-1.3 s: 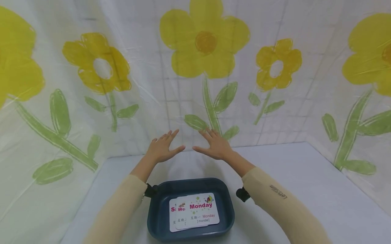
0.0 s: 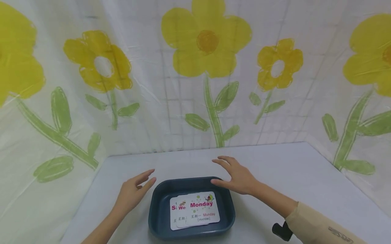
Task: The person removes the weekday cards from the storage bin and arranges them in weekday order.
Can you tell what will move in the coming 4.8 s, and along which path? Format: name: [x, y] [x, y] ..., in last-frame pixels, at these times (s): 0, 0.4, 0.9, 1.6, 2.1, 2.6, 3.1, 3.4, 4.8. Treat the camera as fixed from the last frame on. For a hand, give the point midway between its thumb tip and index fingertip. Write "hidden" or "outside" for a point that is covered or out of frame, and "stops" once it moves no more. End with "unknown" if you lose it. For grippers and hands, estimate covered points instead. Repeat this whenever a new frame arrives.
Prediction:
Monday card: [202, 208] [202, 208] [202, 208] [202, 208] [200, 210] [201, 210] [197, 203] [201, 198] [243, 181]
left hand: [153, 175] [151, 191] [152, 199] stops
right hand: [210, 171] [201, 188] [192, 207] [193, 214] [193, 214] [192, 214] [190, 209] [195, 204] [235, 186]

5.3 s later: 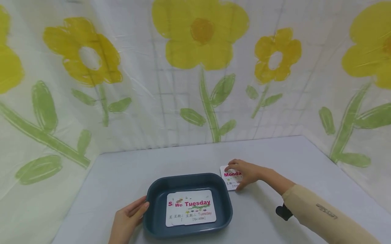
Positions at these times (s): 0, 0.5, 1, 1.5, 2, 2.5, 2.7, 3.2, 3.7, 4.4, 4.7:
right hand: [228, 181] [226, 181] [226, 181] [226, 181] [240, 185] [232, 185] [224, 183] [205, 189] [191, 199] [187, 212] [188, 212]

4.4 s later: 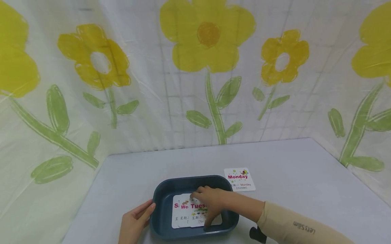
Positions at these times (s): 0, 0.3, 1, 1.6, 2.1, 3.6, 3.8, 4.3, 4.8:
Tuesday card: [203, 210] [203, 210] [204, 211] [204, 208] [203, 203] [258, 181] [260, 180] [266, 178] [268, 177]
right hand: [193, 213] [194, 213] [195, 214] [196, 212] [195, 207] [250, 185] [253, 184] [258, 182] [260, 182]

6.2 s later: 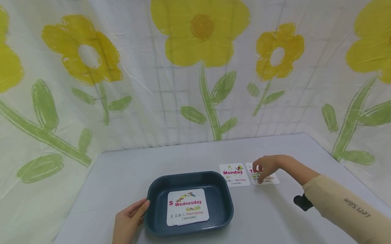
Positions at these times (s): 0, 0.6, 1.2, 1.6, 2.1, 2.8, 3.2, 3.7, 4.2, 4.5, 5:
Wednesday card: [189, 206] [189, 206] [189, 206] [189, 206] [189, 206] [189, 207] [189, 207] [191, 201] [201, 193] [212, 190] [230, 188]
right hand: [254, 179] [232, 179] [210, 185] [198, 193] [186, 204] [181, 213] [181, 213] [184, 208] [196, 201] [206, 196] [225, 195]

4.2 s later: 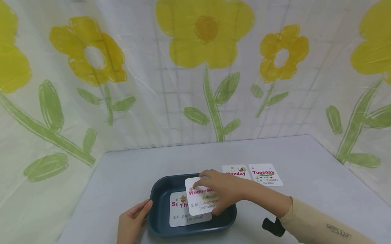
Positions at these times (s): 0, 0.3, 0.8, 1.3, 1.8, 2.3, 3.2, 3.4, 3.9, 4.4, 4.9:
Wednesday card: [204, 195] [215, 191] [233, 189] [260, 188] [272, 187] [286, 179] [292, 172] stops
right hand: [200, 202] [210, 197] [228, 196] [254, 195] [264, 194] [280, 184] [287, 177] [286, 176] [286, 177] [287, 178] [279, 182]

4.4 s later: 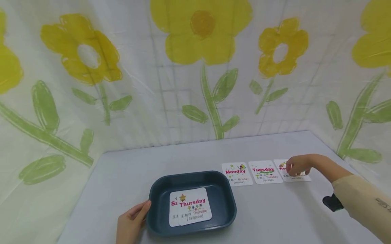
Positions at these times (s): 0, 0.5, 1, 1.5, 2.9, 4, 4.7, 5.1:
Thursday card: [194, 205] [194, 205] [194, 205] [194, 205] [194, 205] [194, 207] [199, 203] [221, 191]
right hand: [287, 175] [279, 179] [249, 182] [223, 184] [185, 207] [186, 212] [192, 208] [215, 197]

